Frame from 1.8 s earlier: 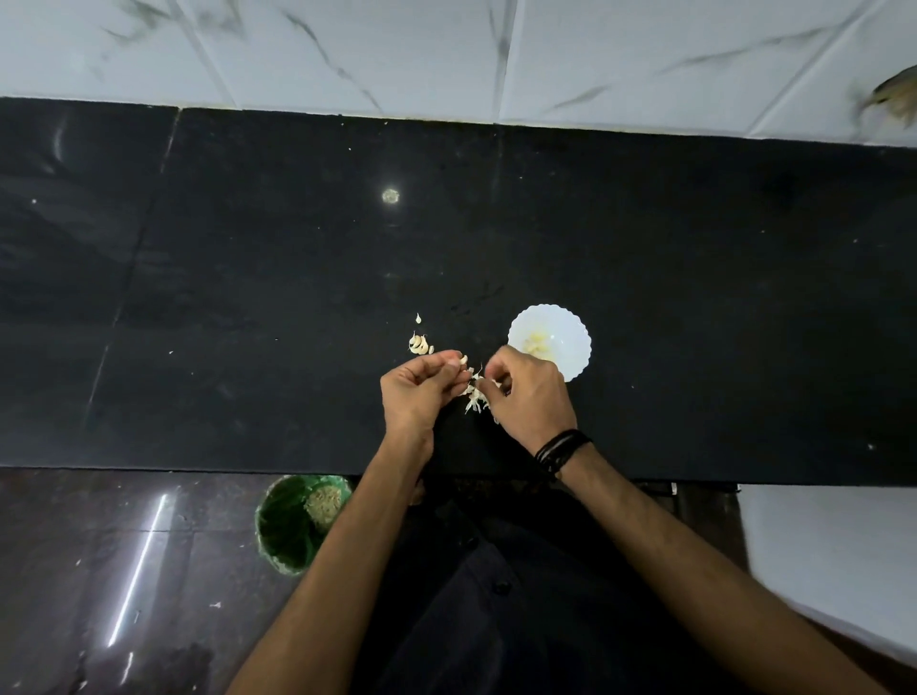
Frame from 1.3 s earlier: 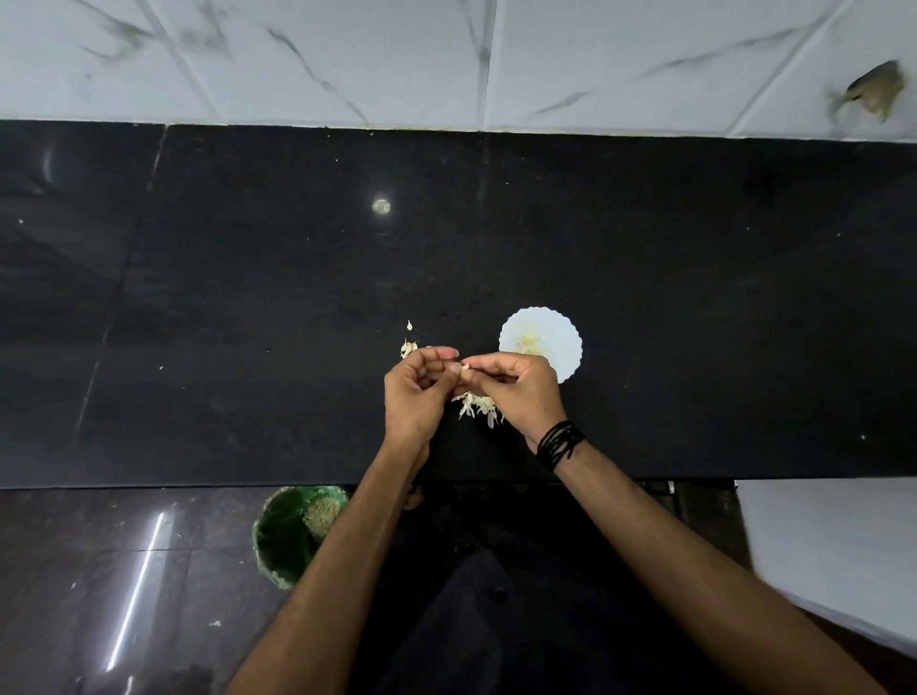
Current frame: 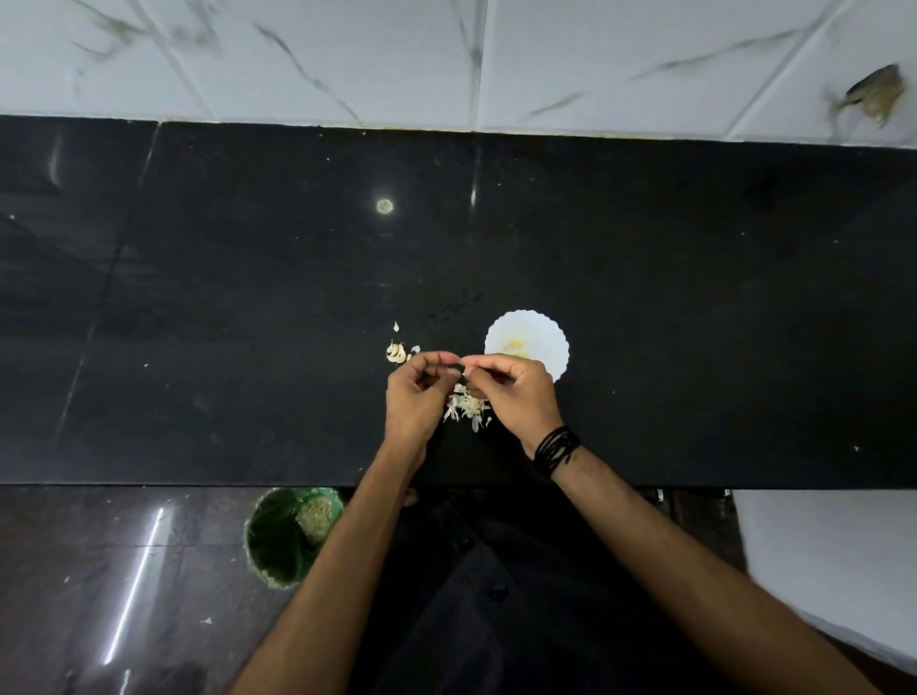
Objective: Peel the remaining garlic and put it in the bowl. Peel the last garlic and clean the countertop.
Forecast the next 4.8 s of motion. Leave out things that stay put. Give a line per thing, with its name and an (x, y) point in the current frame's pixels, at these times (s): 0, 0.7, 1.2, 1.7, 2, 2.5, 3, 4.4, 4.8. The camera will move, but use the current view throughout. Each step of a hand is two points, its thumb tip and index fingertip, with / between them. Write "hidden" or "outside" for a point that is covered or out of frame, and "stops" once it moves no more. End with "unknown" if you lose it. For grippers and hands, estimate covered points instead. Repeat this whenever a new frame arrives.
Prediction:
garlic clove: (463, 371) (509, 352) (521, 336) hidden hidden hidden hidden hidden hidden
garlic clove: hidden hidden hidden hidden hidden hidden (379, 316) (427, 342) (456, 356)
left hand: (452, 375)/(456, 362) (467, 372)/(461, 356) (471, 389)/(459, 371) (408, 386)/(403, 384) (378, 381)/(375, 379) (372, 377)/(369, 373) (363, 370)/(359, 365) (427, 354)/(412, 337) (455, 367)/(454, 362)
right hand: (472, 371)/(464, 361) (510, 352)/(513, 333) (524, 335)/(520, 317) (403, 355)/(404, 347) (387, 356)/(397, 349) (398, 350)/(398, 347) (369, 320)/(375, 315) (435, 347)/(432, 343) (461, 360)/(460, 356)

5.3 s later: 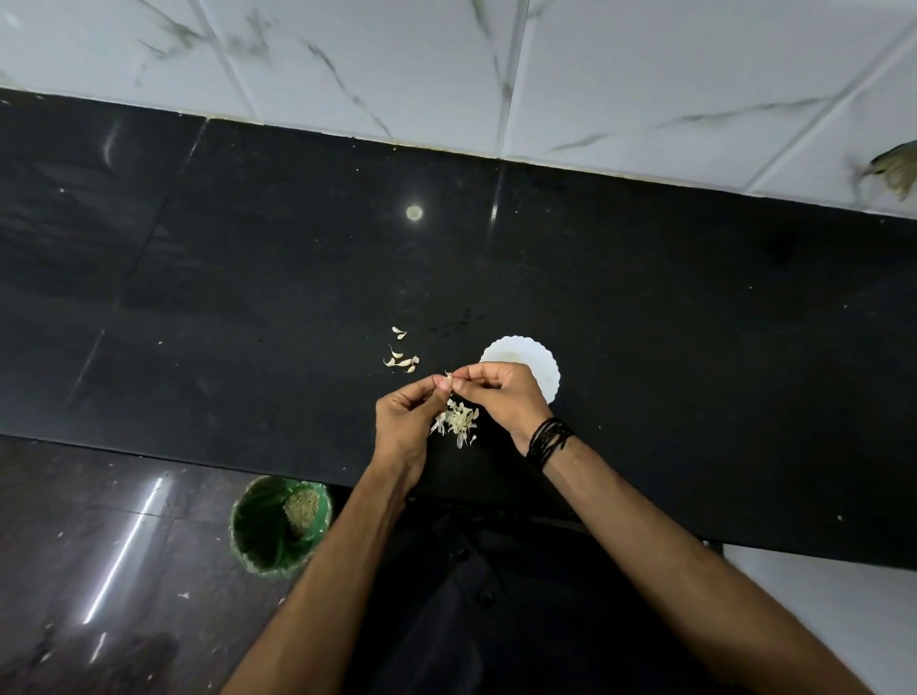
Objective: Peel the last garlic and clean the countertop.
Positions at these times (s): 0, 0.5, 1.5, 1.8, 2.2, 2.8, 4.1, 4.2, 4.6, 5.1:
garlic clove: (449, 377) (444, 375) (429, 378) (443, 386) (440, 389) (448, 387) (443, 391) (445, 388) (456, 380) (444, 382)
left hand: (449, 390)/(451, 384) (440, 384)/(446, 381) (422, 382)/(427, 382) (438, 391)/(438, 386) (439, 392)/(446, 385) (445, 393)/(450, 386) (438, 401)/(442, 393) (437, 399)/(445, 390) (449, 390)/(456, 383) (441, 389)/(445, 381)
right hand: (448, 383)/(451, 377) (443, 381)/(446, 377) (436, 382)/(434, 384) (449, 389)/(449, 391) (450, 399)/(450, 400) (453, 398)/(459, 385) (460, 403)/(450, 402) (462, 402)/(451, 399) (468, 378)/(467, 380) (457, 392)/(457, 393)

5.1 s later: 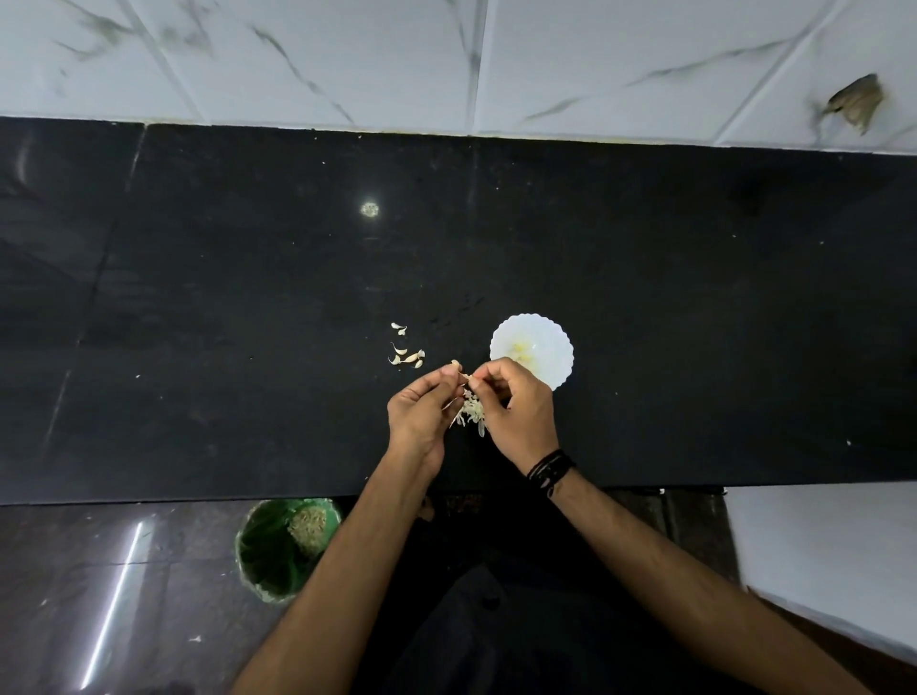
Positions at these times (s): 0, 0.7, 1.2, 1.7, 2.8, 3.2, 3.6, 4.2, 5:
left hand: (458, 379)/(460, 369) (463, 384)/(468, 377) (465, 385)/(465, 372) (467, 386)/(466, 375) (460, 370)/(466, 369) (458, 361)/(467, 360) (455, 363)/(459, 361) (457, 369)/(469, 370) (472, 377)/(482, 374)
right hand: (476, 379)/(475, 380) (479, 371)/(475, 367) (473, 372)/(472, 368) (475, 373)/(472, 369) (472, 369)/(470, 370) (474, 368)/(475, 371) (466, 369)/(467, 358) (477, 370)/(475, 371) (481, 380)/(473, 355)

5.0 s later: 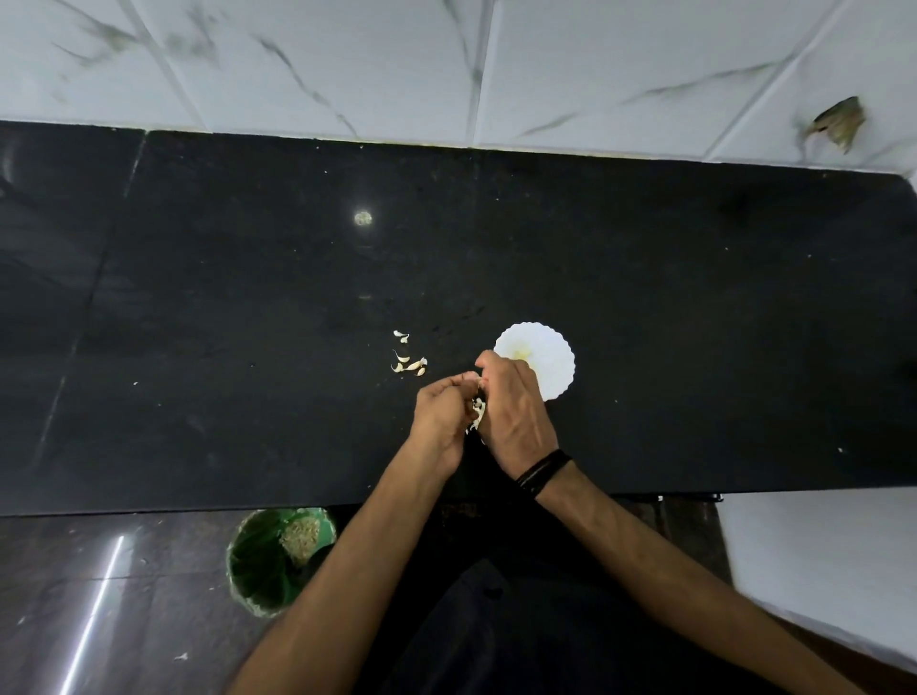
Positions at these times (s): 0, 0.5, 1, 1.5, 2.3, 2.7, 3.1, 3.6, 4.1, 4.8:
garlic clove: (479, 377) (479, 388) (481, 384) (468, 385) (474, 384) (479, 386) (526, 359) hidden hidden hidden
garlic clove: (414, 365) (414, 365) (414, 365) (414, 365) (414, 365) (414, 365) (414, 365) (414, 363) (408, 357) (446, 373)
left hand: (476, 385)/(486, 382) (477, 385)/(480, 394) (474, 390)/(483, 396) (463, 388)/(470, 385) (473, 394)/(474, 388) (481, 398)/(480, 391) (453, 377)/(450, 385) (412, 379)/(410, 380) (395, 372)/(393, 374) (438, 374)/(447, 378)
right hand: (485, 388)/(478, 363) (489, 385)/(498, 350) (497, 383)/(495, 379) (503, 406)/(491, 376) (480, 388)/(479, 385) (486, 389)/(484, 383) (531, 360)/(527, 352) (420, 365)/(413, 357) (412, 356)/(415, 358) (454, 375)/(449, 365)

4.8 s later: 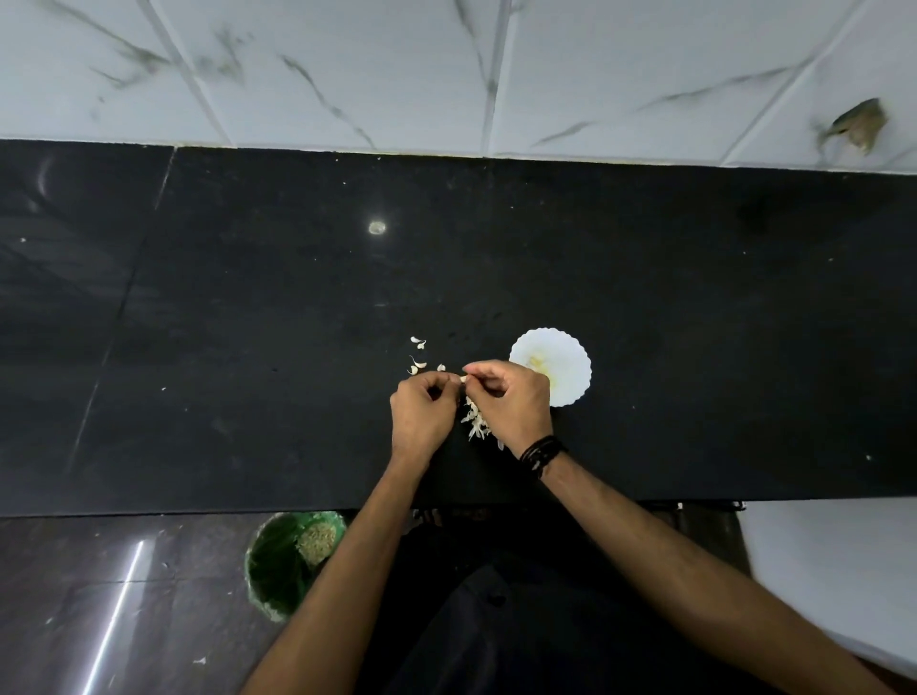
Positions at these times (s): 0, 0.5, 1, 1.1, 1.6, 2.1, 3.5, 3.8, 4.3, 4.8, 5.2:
left hand: (455, 380)/(464, 384) (467, 388)/(474, 388) (471, 380)/(477, 378) stops

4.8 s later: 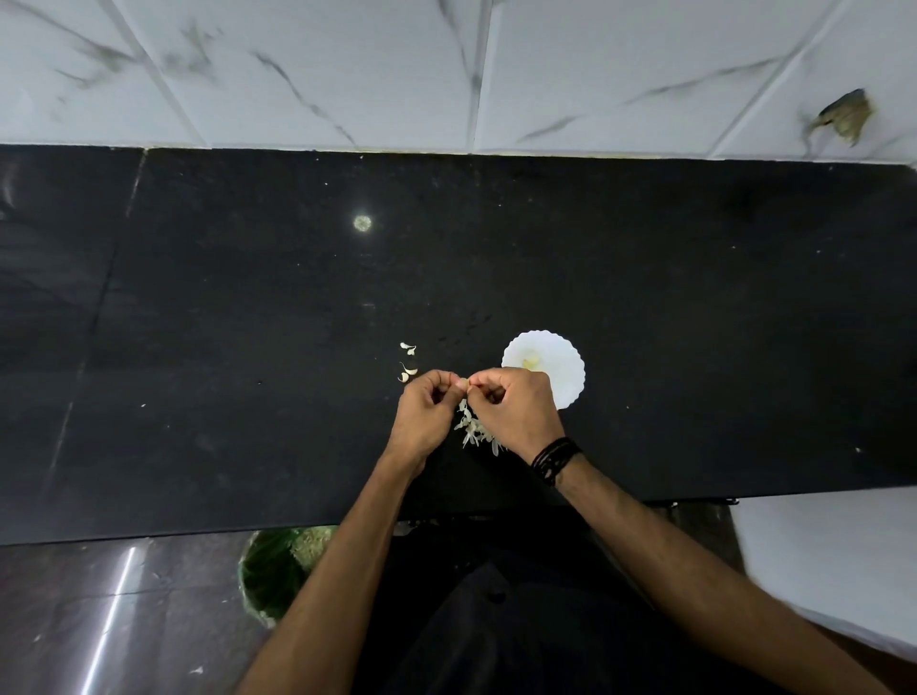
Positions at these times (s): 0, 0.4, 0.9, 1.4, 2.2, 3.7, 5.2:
garlic clove: (467, 384) (469, 384) (473, 388) (474, 391) (470, 388) (489, 387) (485, 381)
left hand: (461, 381)/(466, 388) (462, 382)/(465, 385) (468, 383)/(467, 384) (468, 387)/(468, 389) (461, 382)/(467, 389) (471, 391)/(478, 400) (480, 377)/(488, 384)
right hand: (472, 387)/(466, 384) (470, 389)/(472, 384) (471, 392)/(473, 387) (476, 397)/(472, 393) (466, 393)/(468, 386) (491, 391)/(494, 377) (485, 386)/(486, 369)

